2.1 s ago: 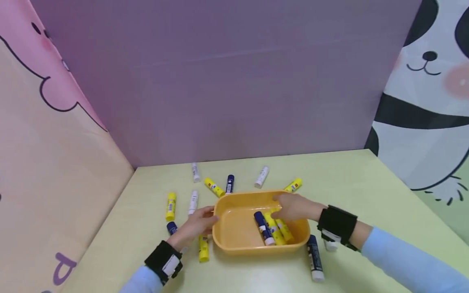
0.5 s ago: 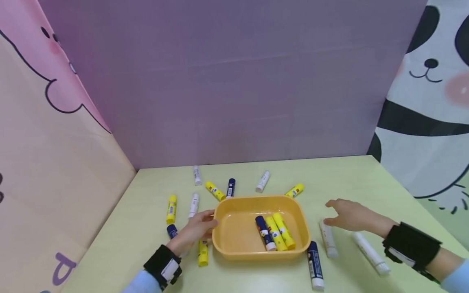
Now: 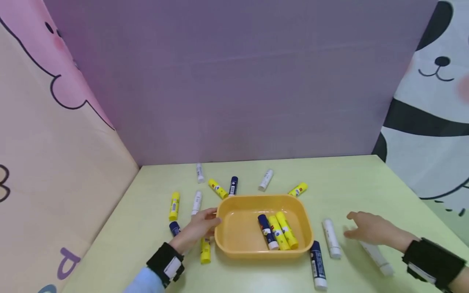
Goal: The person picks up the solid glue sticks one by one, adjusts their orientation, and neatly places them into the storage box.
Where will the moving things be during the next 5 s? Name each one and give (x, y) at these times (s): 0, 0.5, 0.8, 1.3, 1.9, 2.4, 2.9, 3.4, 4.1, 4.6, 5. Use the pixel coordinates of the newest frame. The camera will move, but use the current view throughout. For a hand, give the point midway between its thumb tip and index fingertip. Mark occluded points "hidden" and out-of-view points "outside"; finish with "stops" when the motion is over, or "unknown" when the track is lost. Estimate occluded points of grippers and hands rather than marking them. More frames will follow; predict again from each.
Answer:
white glue stick: (376, 255) (374, 254) (372, 253) (373, 253) (365, 234) (326, 217) (295, 214) (294, 219) (295, 228) (291, 229) (289, 229)
right hand: (347, 225) (363, 242) (365, 247) (365, 248) (359, 230) (320, 212) (290, 213) (289, 215) (287, 221) (284, 215) (283, 215)

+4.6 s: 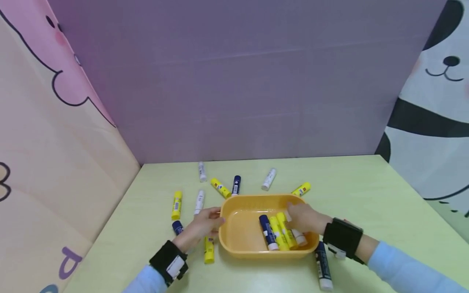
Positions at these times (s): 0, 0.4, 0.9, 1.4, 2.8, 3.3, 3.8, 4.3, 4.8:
white glue stick: (339, 253) (339, 253) (339, 253) (339, 253) (339, 253) (339, 253) (339, 253) (344, 245) (342, 241)
navy glue stick: (268, 233) (267, 233) (246, 235) (234, 235) stops
yellow glue stick: (278, 233) (277, 233) (268, 233) stops
right hand: (288, 215) (287, 215) (284, 218) (281, 216) (299, 210) (317, 212) (335, 225) (336, 235) (330, 232)

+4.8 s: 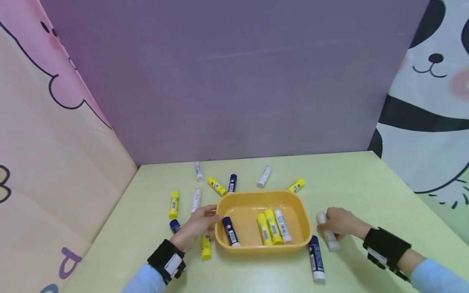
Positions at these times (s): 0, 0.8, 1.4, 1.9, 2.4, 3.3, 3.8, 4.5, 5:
white glue stick: (328, 231) (329, 220) (314, 206) (294, 208) (287, 214) (290, 221) (290, 225) stops
right hand: (324, 226) (324, 213) (308, 201) (288, 202) (283, 208) stops

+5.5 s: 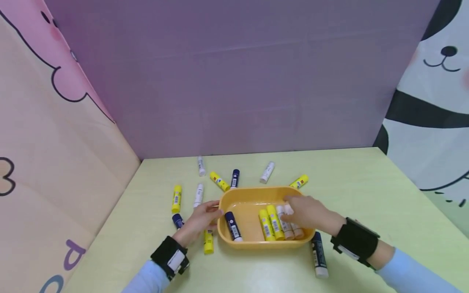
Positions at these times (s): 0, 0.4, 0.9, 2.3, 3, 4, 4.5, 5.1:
navy glue stick: (319, 255) (319, 255) (319, 255) (319, 256) (328, 244) (301, 209) (292, 216) (292, 219)
right hand: (283, 208) (295, 206) (315, 225) (312, 245) (321, 233) (298, 200) (288, 206) (288, 210)

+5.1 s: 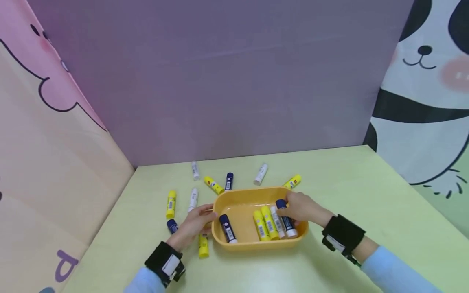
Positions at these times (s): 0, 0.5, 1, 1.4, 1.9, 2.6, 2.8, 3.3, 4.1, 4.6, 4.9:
right hand: (282, 210) (280, 211) (282, 211) (283, 205) (295, 191) (301, 189) (301, 189) (300, 186) (292, 184) stops

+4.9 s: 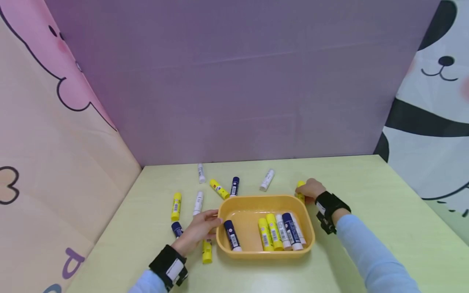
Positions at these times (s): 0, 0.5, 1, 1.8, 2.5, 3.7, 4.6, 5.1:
yellow glue stick: (300, 191) (301, 191) (304, 189) (300, 183) (274, 202) (257, 229) (254, 236) (250, 234)
right hand: (301, 193) (302, 191) (306, 188) (300, 183) (273, 200) (254, 229) (252, 234) (251, 234)

